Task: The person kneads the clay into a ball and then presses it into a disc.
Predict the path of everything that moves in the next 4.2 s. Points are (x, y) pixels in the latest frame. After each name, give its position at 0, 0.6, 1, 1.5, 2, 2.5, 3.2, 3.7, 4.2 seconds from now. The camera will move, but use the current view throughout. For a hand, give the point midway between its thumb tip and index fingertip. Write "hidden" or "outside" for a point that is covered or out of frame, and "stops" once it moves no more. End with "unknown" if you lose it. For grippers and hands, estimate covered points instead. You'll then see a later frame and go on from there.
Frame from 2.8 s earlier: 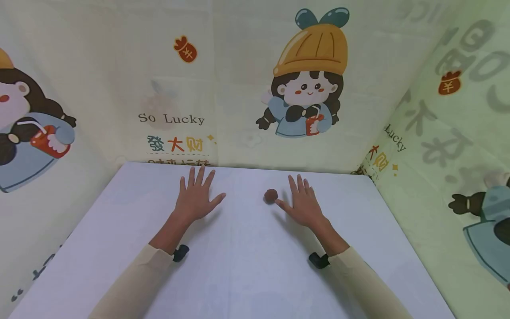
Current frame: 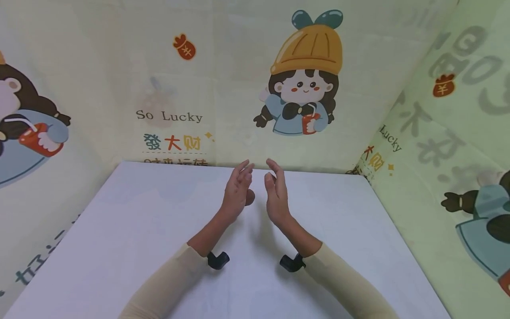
brown clay ball: (249, 198) (255, 197) (255, 195) (246, 196) (258, 192) (263, 193) (256, 190) (251, 188) (259, 194)
left hand: (250, 168) (249, 161) (245, 155) (234, 148) (257, 161) (260, 165) (247, 145) (242, 137) (255, 155)
right hand: (266, 168) (264, 163) (262, 166) (255, 174) (271, 155) (275, 151) (263, 164) (259, 169) (267, 165)

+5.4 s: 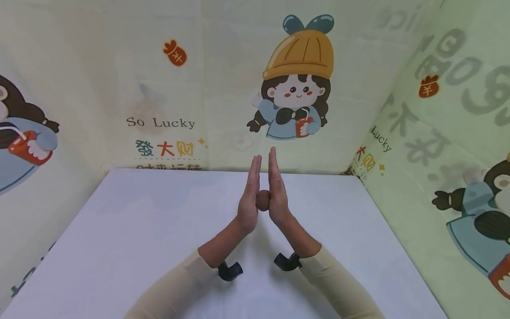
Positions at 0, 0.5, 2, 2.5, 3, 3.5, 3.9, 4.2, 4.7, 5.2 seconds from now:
brown clay ball: (263, 200) (255, 202) (261, 200) (263, 200) (260, 202) (250, 202) (248, 199) (251, 200) (262, 201) (271, 199)
left hand: (254, 167) (243, 160) (258, 168) (259, 171) (251, 167) (236, 153) (228, 142) (237, 147) (259, 164) (268, 174)
right hand: (274, 161) (262, 172) (271, 158) (273, 156) (268, 166) (256, 178) (255, 182) (259, 181) (272, 168) (288, 154)

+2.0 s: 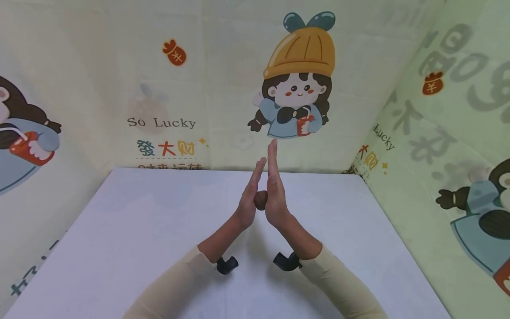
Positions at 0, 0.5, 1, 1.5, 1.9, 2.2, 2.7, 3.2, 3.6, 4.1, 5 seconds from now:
brown clay ball: (261, 200) (263, 201) (260, 203) (250, 203) (247, 200) (251, 201) (262, 202) (271, 199) (269, 199) (262, 200) (260, 200)
left hand: (259, 168) (259, 171) (251, 167) (236, 153) (228, 142) (237, 148) (259, 165) (268, 174) (265, 168) (253, 158) (256, 162)
right hand: (271, 159) (273, 156) (268, 166) (256, 178) (255, 183) (259, 182) (272, 169) (288, 155) (282, 161) (271, 171) (270, 174)

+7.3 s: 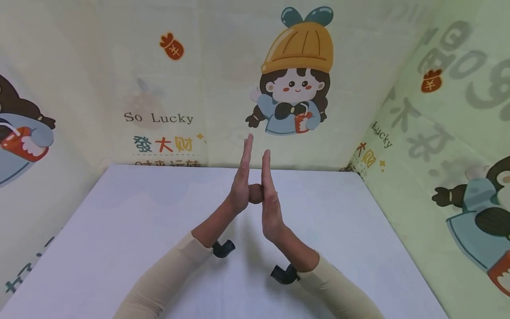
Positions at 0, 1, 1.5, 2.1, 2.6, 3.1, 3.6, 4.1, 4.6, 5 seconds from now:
brown clay ball: (256, 193) (276, 197) (268, 197) (258, 195) (258, 194) (268, 195) (272, 194) (266, 194) (257, 192) (255, 188)
left hand: (248, 148) (272, 171) (260, 161) (247, 145) (250, 148) (266, 164) (269, 166) (261, 157) (246, 144) (248, 144)
right hand: (269, 173) (296, 152) (280, 164) (268, 175) (269, 176) (283, 161) (288, 155) (276, 164) (266, 173) (265, 171)

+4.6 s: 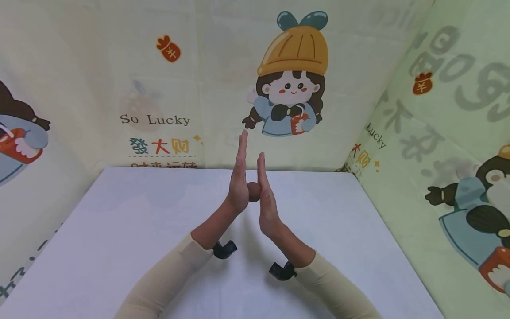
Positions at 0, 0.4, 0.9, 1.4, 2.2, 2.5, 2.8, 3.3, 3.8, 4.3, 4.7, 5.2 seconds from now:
brown clay ball: (253, 191) (252, 188) (262, 189) (268, 193) (267, 196) (262, 196) (256, 195) (253, 193) (260, 197) (270, 198) (267, 196) (253, 193)
left hand: (243, 144) (245, 144) (260, 159) (264, 168) (261, 166) (252, 159) (244, 151) (241, 146) (259, 161) (265, 172) (260, 168) (241, 148)
right hand: (262, 173) (261, 171) (275, 157) (285, 152) (280, 160) (271, 167) (267, 171) (264, 178) (271, 173) (287, 160) (282, 160) (262, 173)

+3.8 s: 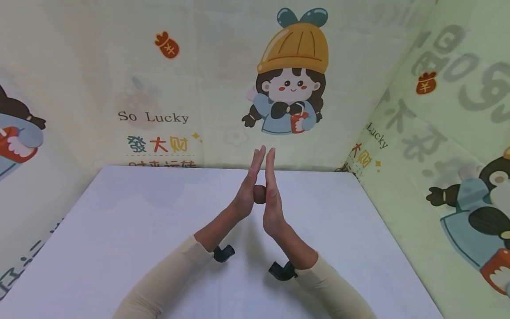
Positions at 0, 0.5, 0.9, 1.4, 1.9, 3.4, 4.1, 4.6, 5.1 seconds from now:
brown clay ball: (260, 194) (269, 196) (267, 193) (252, 190) (250, 188) (266, 197) (252, 194) (253, 196) (265, 199)
left hand: (259, 158) (265, 169) (260, 164) (241, 143) (242, 143) (261, 171) (239, 150) (245, 153) (261, 170)
right hand: (270, 169) (287, 156) (282, 156) (262, 170) (260, 171) (279, 161) (261, 176) (263, 180) (279, 168)

